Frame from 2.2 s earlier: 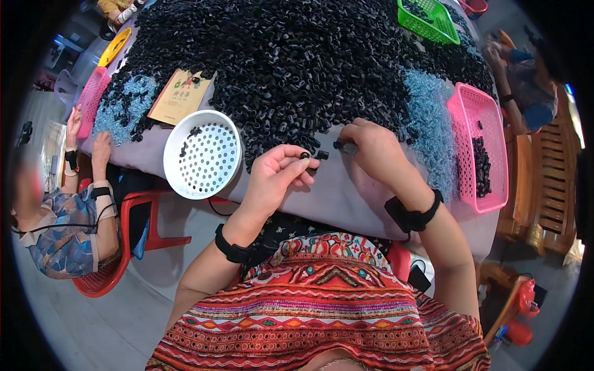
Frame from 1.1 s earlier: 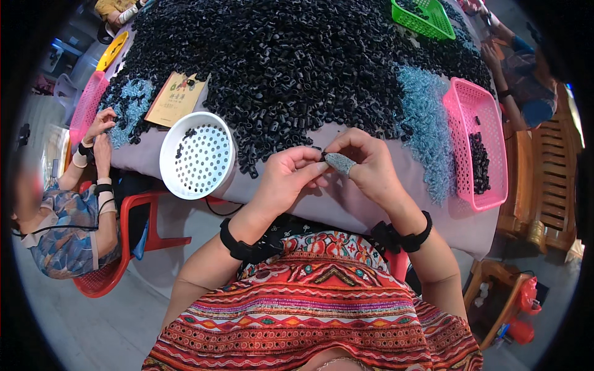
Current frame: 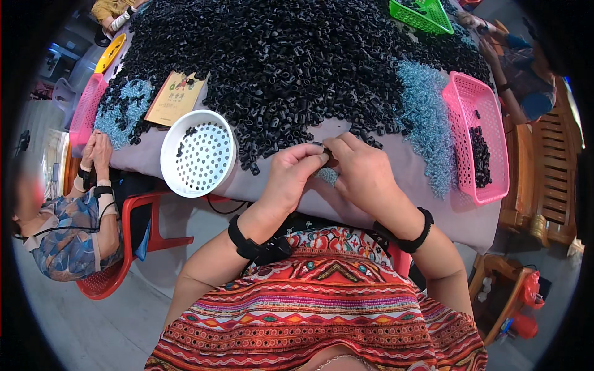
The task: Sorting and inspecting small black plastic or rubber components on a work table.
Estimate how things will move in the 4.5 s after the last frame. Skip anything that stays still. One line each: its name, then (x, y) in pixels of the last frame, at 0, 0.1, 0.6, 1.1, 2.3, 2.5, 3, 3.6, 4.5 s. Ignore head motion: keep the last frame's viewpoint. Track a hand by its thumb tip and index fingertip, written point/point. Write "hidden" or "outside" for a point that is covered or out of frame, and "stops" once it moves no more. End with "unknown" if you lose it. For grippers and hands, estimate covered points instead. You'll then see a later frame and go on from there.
small black plastic clip piece: hidden hidden hidden hidden (315, 151) (314, 152) (319, 158) (332, 168) (345, 159)
left hand: (324, 157)/(332, 153) (325, 156)/(332, 152) (330, 163)/(339, 170) (335, 165)/(341, 175) (314, 155)/(315, 147) (315, 155)/(315, 148) (317, 162)/(315, 160) (329, 174)/(337, 161) (341, 171)/(347, 162)
right hand: (339, 166)/(328, 147) (339, 166)/(330, 150) (333, 178)/(339, 161) (334, 186)/(344, 162) (403, 160)/(399, 149) (419, 151)/(419, 141) (419, 157)/(416, 146) (393, 153)/(383, 140) (348, 175)/(348, 161)

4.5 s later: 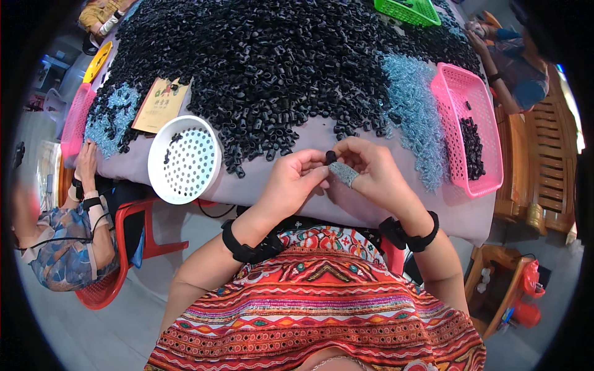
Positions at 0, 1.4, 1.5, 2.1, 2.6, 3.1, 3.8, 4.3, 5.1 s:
small black plastic clip piece: (330, 157) (311, 174) (310, 175) (315, 176) (291, 162) (287, 159) (308, 158) (309, 156) (321, 163)
small black plastic clip piece: hidden hidden hidden hidden hidden (295, 134) (311, 155) (312, 155) (323, 165)
left hand: (327, 169)/(333, 160) (309, 181)/(316, 171) (310, 182)/(316, 172) (315, 183)/(322, 172) (291, 167)/(296, 156) (286, 164)/(291, 152) (308, 166)/(312, 160) (309, 159)/(316, 156) (321, 165)/(329, 176)
right hand: (334, 173)/(334, 159) (317, 173)/(316, 168) (318, 176)/(316, 168) (318, 174)/(317, 168) (313, 140)/(305, 126) (305, 142)/(295, 130) (318, 162)/(311, 152) (325, 165)/(312, 150) (324, 174)/(326, 161)

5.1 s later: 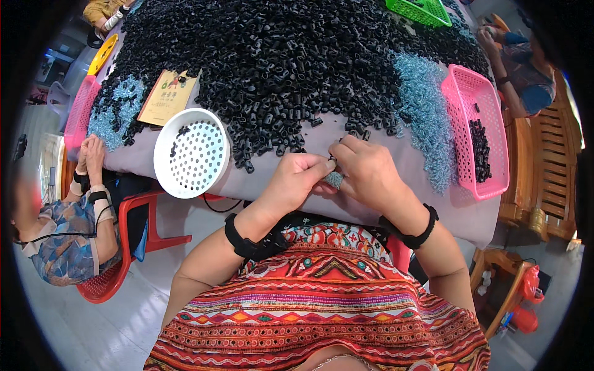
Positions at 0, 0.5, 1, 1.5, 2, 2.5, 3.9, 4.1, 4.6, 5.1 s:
small black plastic clip piece: (332, 160) (475, 129) hidden hidden hidden hidden hidden hidden hidden hidden
small black plastic clip piece: (334, 161) (476, 132) hidden hidden hidden hidden hidden hidden hidden hidden
small black plastic clip piece: hidden hidden (290, 152) (314, 160) (327, 166) (331, 172) (333, 173) (335, 174) (323, 162) (303, 155)
left hand: (332, 161)/(339, 173) (290, 142)/(293, 134) (290, 157)/(292, 147) (314, 169)/(317, 157) (330, 170)/(330, 161) (331, 179)/(334, 170) (332, 179)/(335, 171) (331, 181)/(333, 175) (321, 169)/(327, 164) (298, 160)/(300, 156)
right hand: (335, 171)/(337, 158) (466, 136)/(475, 122) (416, 149)/(411, 134) (407, 157)/(400, 143) (399, 163)/(399, 153) (353, 173)/(341, 162) (349, 179)/(343, 160) (344, 183)/(341, 165) (332, 187)/(327, 173) (339, 133)/(324, 121)

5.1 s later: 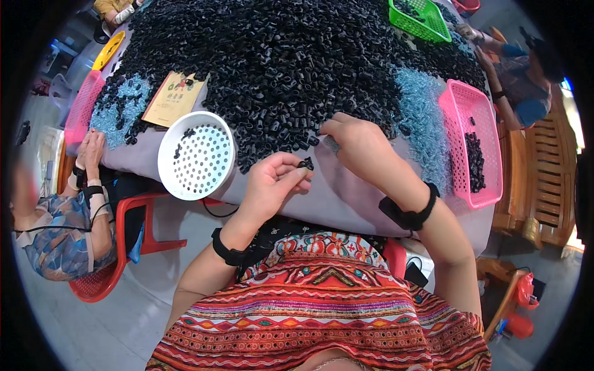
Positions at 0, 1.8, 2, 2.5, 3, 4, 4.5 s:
small black plastic clip piece: (305, 164) (306, 162) (316, 163) (326, 160) (329, 157) hidden hidden
small black plastic clip piece: hidden (318, 142) (323, 160) (330, 162) (331, 161) hidden hidden
left hand: (301, 169)/(303, 164) (302, 168)/(304, 163) (315, 168)/(317, 163) (325, 163)/(330, 159) (324, 155)/(331, 155) (307, 164)/(309, 154) (309, 176)/(304, 160)
right hand: (341, 143)/(327, 131) (331, 152)/(320, 142) (338, 163)/(321, 144) (342, 166)/(321, 145) (336, 164)/(331, 149) (452, 163)/(460, 152) (399, 178)/(396, 166)

